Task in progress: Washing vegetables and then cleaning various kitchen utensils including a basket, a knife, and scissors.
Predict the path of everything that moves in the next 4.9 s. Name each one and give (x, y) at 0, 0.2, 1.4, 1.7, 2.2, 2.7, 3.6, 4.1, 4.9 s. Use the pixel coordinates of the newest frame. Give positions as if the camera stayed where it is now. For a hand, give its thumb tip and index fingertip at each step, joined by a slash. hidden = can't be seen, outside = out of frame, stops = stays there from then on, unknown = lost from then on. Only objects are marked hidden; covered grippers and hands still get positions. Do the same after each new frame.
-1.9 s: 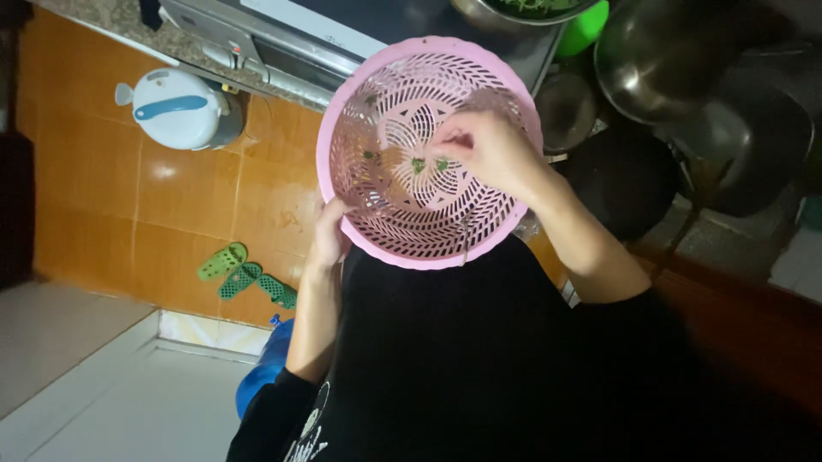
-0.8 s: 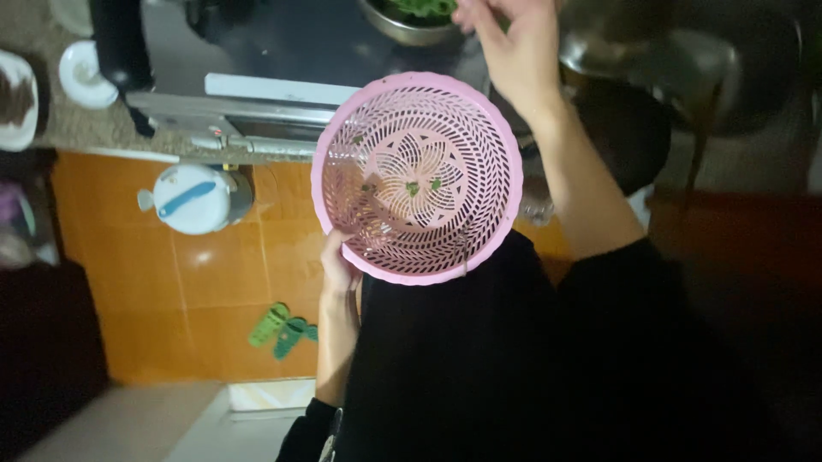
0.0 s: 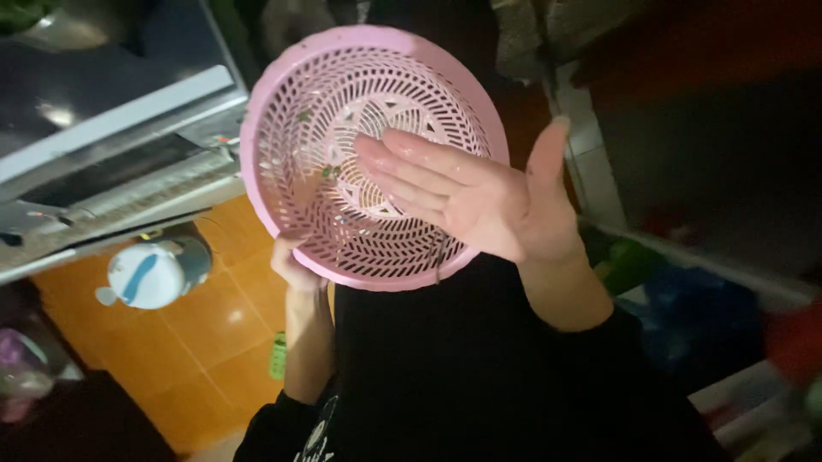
pink plastic colander basket: (374, 158) (403, 163) (363, 160) (309, 156) (317, 178) (309, 185) (267, 183) (269, 177) (291, 170)
long wooden chopsticks: (541, 2) (541, 2) (541, 2) (541, 2) (541, 2) (450, 17) outside outside outside
left hand: (298, 234)/(308, 184) (331, 248)/(333, 188) (329, 238)/(334, 209) (303, 234)/(292, 205) (324, 239)/(308, 219) (316, 247)/(303, 229) (278, 258)/(256, 236) (274, 254)/(264, 224) (289, 250)/(282, 220)
right hand: (572, 119)/(392, 143) (658, 162)/(452, 175) (508, 140)/(479, 143) (506, 104)/(492, 110) (471, 76)/(487, 96) (465, 74)/(470, 86) (336, 74)/(336, 91) (368, 83)/(371, 101) (432, 82)/(430, 81)

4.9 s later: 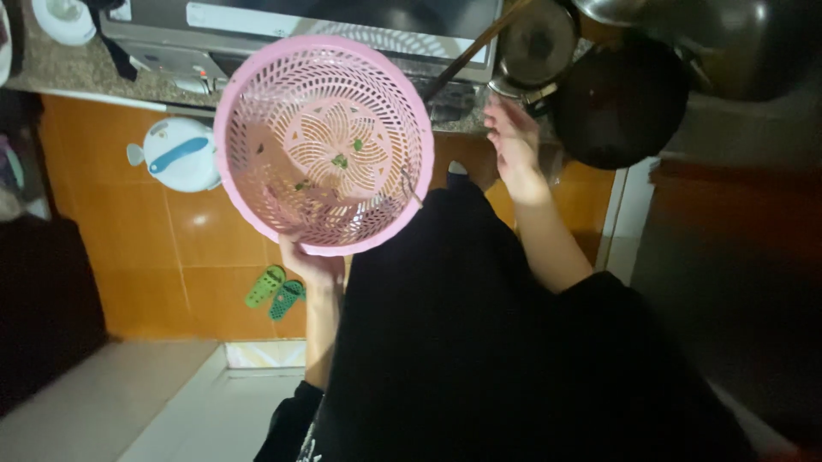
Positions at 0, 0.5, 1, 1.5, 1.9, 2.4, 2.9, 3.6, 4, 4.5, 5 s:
pink plastic colander basket: (324, 145) (400, 140) (476, 124) (665, 45) outside outside outside outside outside outside outside
left hand: (296, 227)/(298, 191) (340, 219)/(348, 192) (421, 186)/(435, 160) (577, 112)/(563, 80) (648, 1)/outside outside outside outside outside outside outside
right hand: (495, 103)/(493, 99) (538, 140)/(531, 139) (627, 142)/(611, 138) outside outside outside outside outside outside outside outside

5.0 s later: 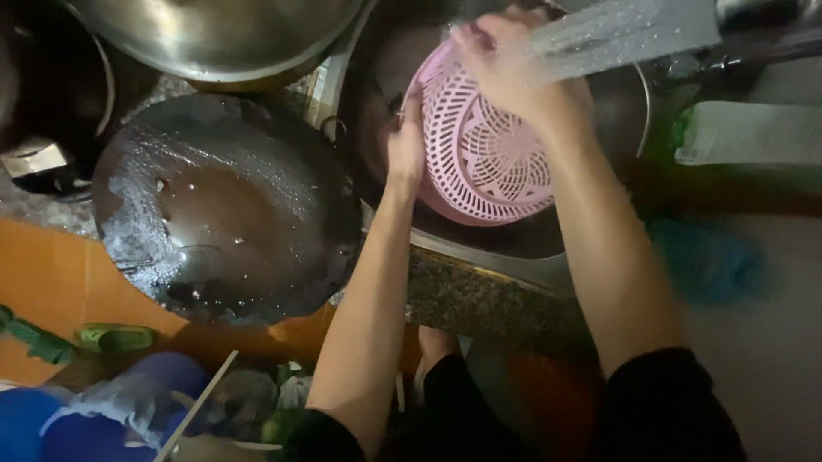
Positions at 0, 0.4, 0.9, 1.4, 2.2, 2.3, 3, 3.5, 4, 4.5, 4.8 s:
pink plastic colander basket: (495, 128) (501, 142) (492, 140) (479, 122) (479, 124) (481, 126) (476, 118) (493, 90) (499, 104) (479, 109) (471, 123)
left hand: (412, 92)/(422, 109) (423, 89)/(432, 103) (418, 90)/(427, 102) (383, 95)/(413, 91) (386, 112)/(418, 102) (388, 110)/(423, 99) (371, 109)/(400, 101) (381, 118)/(396, 143) (442, 139)/(435, 143) (367, 102)/(366, 118) (420, 150)/(381, 98)
right hand: (462, 16)/(484, 29) outside/(469, 1) (427, 69)/(415, 99) outside/(497, 22) (451, 60)/(461, 30) (466, 51)/(475, 35) (535, 49)/(541, 42) (616, 87)/(584, 77) (592, 138)/(559, 112) (547, 139)/(537, 122) (546, 121)/(559, 107)

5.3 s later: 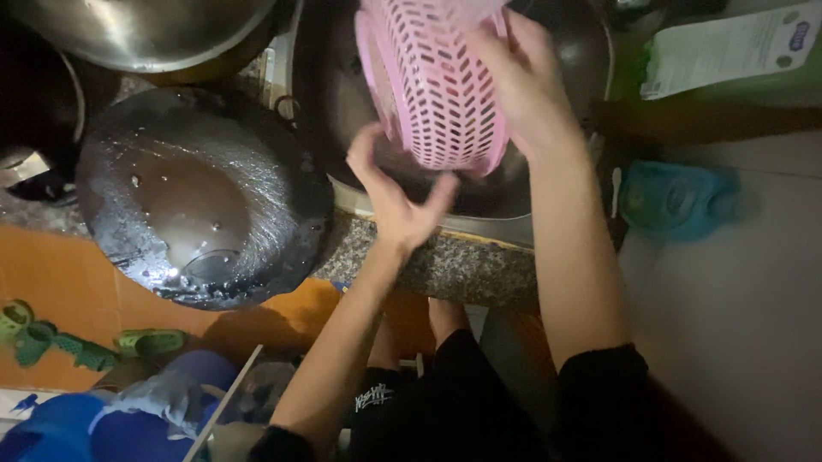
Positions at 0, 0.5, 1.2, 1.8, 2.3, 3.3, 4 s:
pink plastic colander basket: (434, 74) (420, 76) (407, 97) (421, 101) (464, 109) (418, 126) (450, 217)
left hand: (448, 175)/(369, 126) (324, 118)/(347, 99) (315, 129)/(342, 108) (317, 113)/(348, 115) (405, 30)/(418, 42) (311, 102)/(351, 121) (203, 326)/(229, 299)
right hand: (476, 29)/(459, 15) (519, 16)/(505, 3) (421, 23)/outside outside outside (537, 27)/(536, 46) (530, 280)/(513, 256)

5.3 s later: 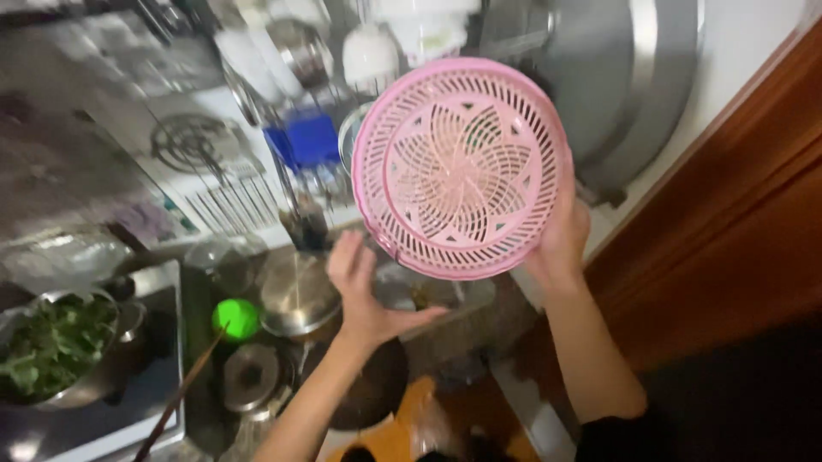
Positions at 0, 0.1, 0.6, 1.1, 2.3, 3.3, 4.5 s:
pink plastic colander basket: (461, 168) (467, 92) outside outside outside hidden hidden
black wok: (366, 382) (366, 382) hidden hidden hidden hidden (435, 396)
left hand: (435, 292)/(366, 239) (468, 244)/(416, 194) outside outside outside unknown
right hand: (566, 170)/(532, 163) (585, 95)/(545, 92) outside outside outside outside outside/(542, 424)

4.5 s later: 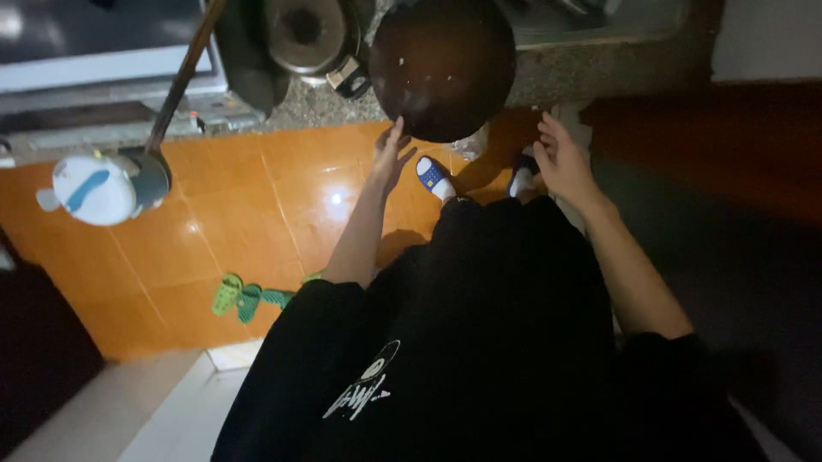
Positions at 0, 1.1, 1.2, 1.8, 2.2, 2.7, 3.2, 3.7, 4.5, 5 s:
black wok: (442, 68) (499, 81) (505, 87) (518, 34) outside (491, 3) (499, 10) (506, 10) (505, 18) (494, 23)
left hand: (398, 125)/(399, 125) (468, 126)/(468, 138) (437, 101)/(460, 111) (487, 25)/(468, 30) (471, 28)/(462, 17) (479, 34)/(468, 13) (486, 35)/(479, 17) (489, 36)/(481, 22) (487, 41)/(480, 25) (471, 47)/(466, 32)
right hand: (538, 145)/(547, 111) (556, 64)/(544, 100) (564, 62)/(551, 95) outside/(569, 1) outside outside outside outside outside outside

